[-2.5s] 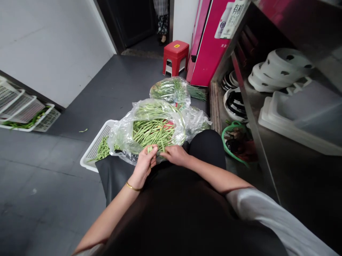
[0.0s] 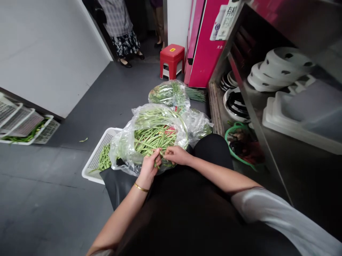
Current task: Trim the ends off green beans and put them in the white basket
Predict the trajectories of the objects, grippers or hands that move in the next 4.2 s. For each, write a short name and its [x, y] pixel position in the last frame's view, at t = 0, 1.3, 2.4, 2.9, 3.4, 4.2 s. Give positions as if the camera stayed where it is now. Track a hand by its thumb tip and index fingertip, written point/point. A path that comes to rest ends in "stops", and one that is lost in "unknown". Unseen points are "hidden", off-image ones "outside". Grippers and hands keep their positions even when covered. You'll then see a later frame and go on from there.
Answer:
bunch of green bean pieces: [158, 158] [154, 161] [158, 169] [153, 163] [159, 161] [155, 171]
left hand: [160, 149]/[161, 150] [163, 159]/[160, 161] [167, 167]/[164, 168] [157, 159]/[158, 157] [163, 152]/[163, 151] [160, 159]/[157, 160]
right hand: [165, 157]/[167, 160] [159, 174]/[166, 174] [168, 167]/[175, 168] [160, 138]/[159, 137] [171, 164]/[173, 165] [162, 177]/[162, 178]

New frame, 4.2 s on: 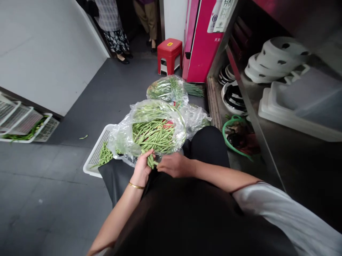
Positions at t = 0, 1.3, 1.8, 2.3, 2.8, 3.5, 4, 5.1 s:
bunch of green bean pieces: [151, 161] [155, 153] [157, 159] [155, 160] [161, 161] [152, 158] stops
long green bean: hidden hidden hidden hidden hidden hidden [146, 137] [167, 142]
left hand: [156, 150]/[153, 152] [157, 144]/[159, 144] [165, 155]/[162, 155] [156, 151]/[154, 152] [166, 165]/[164, 164] [156, 155]/[154, 153] [156, 148]/[156, 151] [151, 150]/[150, 153]
right hand: [158, 165]/[158, 167] [167, 146]/[168, 148] [167, 153]/[167, 152] [160, 160]/[161, 158] unknown

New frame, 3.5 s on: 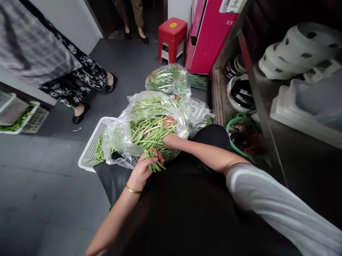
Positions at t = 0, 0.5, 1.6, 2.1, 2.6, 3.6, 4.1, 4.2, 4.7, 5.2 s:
bunch of green bean pieces: [153, 161] [154, 161] [152, 165] [153, 161] [159, 171] [157, 166] [66, 168] [53, 158] hidden hidden
long green bean: hidden [147, 137] [171, 144] [164, 165] [166, 155] [166, 159] hidden hidden hidden hidden
left hand: [158, 159]/[156, 155] [158, 150]/[158, 153] [152, 153]/[152, 156] [158, 152]/[157, 154] [168, 165]/[165, 161] [166, 166]/[164, 160] [71, 161]/[71, 156] [60, 147]/[58, 150] [57, 135]/[64, 135] [153, 145]/[158, 146]
right hand: [165, 143]/[166, 140] [157, 158]/[160, 163] [164, 148]/[164, 148] [159, 167]/[165, 169] [165, 149]/[168, 149] [169, 159]/[172, 160] [173, 156]/[167, 149] [167, 153]/[163, 149] [159, 125]/[161, 127] [159, 122]/[162, 122]

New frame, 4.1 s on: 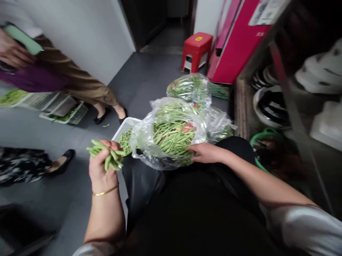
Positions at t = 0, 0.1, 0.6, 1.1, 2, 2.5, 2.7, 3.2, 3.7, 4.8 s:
bunch of green bean pieces: [107, 154] [95, 146] hidden hidden hidden hidden hidden hidden hidden hidden
bunch of green bean pieces: hidden hidden hidden hidden [175, 143] [189, 144] [189, 147] [181, 159] [179, 152] [164, 148]
left hand: [111, 149]/[110, 146] [100, 138]/[99, 140] [98, 128]/[103, 129] [173, 146]/[177, 148] [181, 142]/[181, 144] [190, 160]/[190, 165] [185, 156]/[183, 160] [188, 155]/[182, 156] [186, 152]/[181, 153] [174, 150]/[173, 152]
right hand: [190, 160]/[184, 153] [184, 157]/[180, 153] [178, 129]/[179, 131] [178, 126]/[181, 127] [181, 160]/[184, 166] [188, 136]/[189, 138] [188, 144]/[190, 144] [183, 154]/[185, 154] [180, 161]/[184, 164] [187, 122]/[186, 124]

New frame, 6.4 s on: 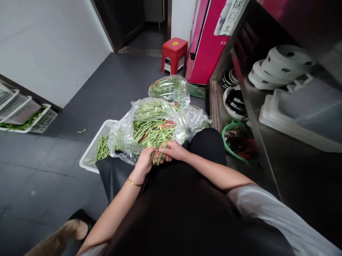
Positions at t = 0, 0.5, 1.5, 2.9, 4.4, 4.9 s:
bunch of green bean pieces: [155, 156] [155, 154] [146, 153] [138, 152] [151, 172] [145, 156]
left hand: [158, 146]/[158, 150] [159, 144]/[157, 150] [148, 150]/[153, 150] [142, 143]/[143, 148] [163, 168]/[162, 166] [149, 151]/[150, 148]
right hand: [158, 152]/[160, 155] [164, 144]/[168, 144] [164, 153]/[167, 150] [161, 145]/[161, 148] [168, 163]/[162, 163] [171, 128]/[168, 124]

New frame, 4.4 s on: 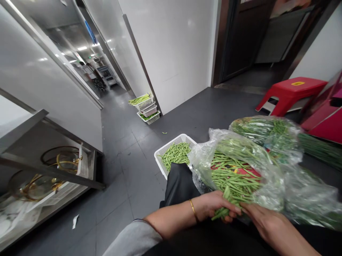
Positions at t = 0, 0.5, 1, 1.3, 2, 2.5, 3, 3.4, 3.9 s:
bunch of green bean pieces: [224, 206] [224, 186] [225, 184] [227, 184] [232, 198] [228, 193] [228, 198] [231, 200] [224, 189]
long green bean: hidden [251, 167] [243, 157] [230, 172] [243, 190] [251, 187] [241, 196] hidden hidden
left hand: [244, 216]/[240, 212] [231, 184]/[231, 182] [238, 185]/[234, 183] [239, 185]/[232, 185] [242, 200]/[244, 202] [240, 191]/[235, 191] [242, 197]/[238, 195] [242, 212]/[243, 209] [236, 186]/[235, 186]
right hand: [248, 215]/[239, 208] [263, 176]/[259, 169] [244, 168]/[248, 170] [235, 177]/[234, 181] [246, 207]/[238, 195] [266, 188]/[256, 186] [242, 195]/[243, 197] [245, 217]/[250, 225] [247, 174]/[244, 175]

